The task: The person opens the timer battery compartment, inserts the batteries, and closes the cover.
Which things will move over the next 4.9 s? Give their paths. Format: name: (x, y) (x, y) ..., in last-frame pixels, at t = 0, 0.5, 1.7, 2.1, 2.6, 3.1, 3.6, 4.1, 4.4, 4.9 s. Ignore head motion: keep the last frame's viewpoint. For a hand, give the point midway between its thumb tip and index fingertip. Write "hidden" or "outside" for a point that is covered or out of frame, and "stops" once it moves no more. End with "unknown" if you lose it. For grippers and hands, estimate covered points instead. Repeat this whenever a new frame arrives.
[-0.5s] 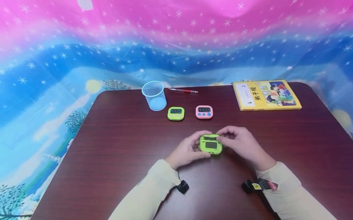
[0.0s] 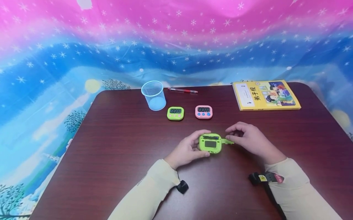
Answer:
green battery cover: (227, 142) (227, 142) (219, 132) (213, 140) (213, 141) (212, 138) (210, 141) (208, 140) (209, 139) (206, 137)
right hand: (229, 136) (233, 143) (225, 133) (220, 139) (219, 142) (218, 138) (215, 142) (214, 143) (214, 141) (211, 141)

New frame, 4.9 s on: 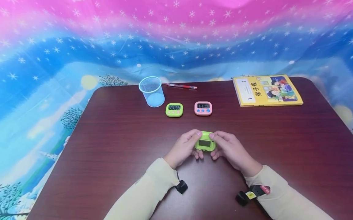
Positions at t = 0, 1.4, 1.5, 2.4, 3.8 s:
green digital timer: (205, 142) (207, 136) (207, 136) (211, 139) (230, 111)
left hand: (206, 135) (207, 136) (207, 137) (210, 140) (211, 143)
right hand: (210, 139) (212, 137) (211, 137) (213, 140) (233, 112)

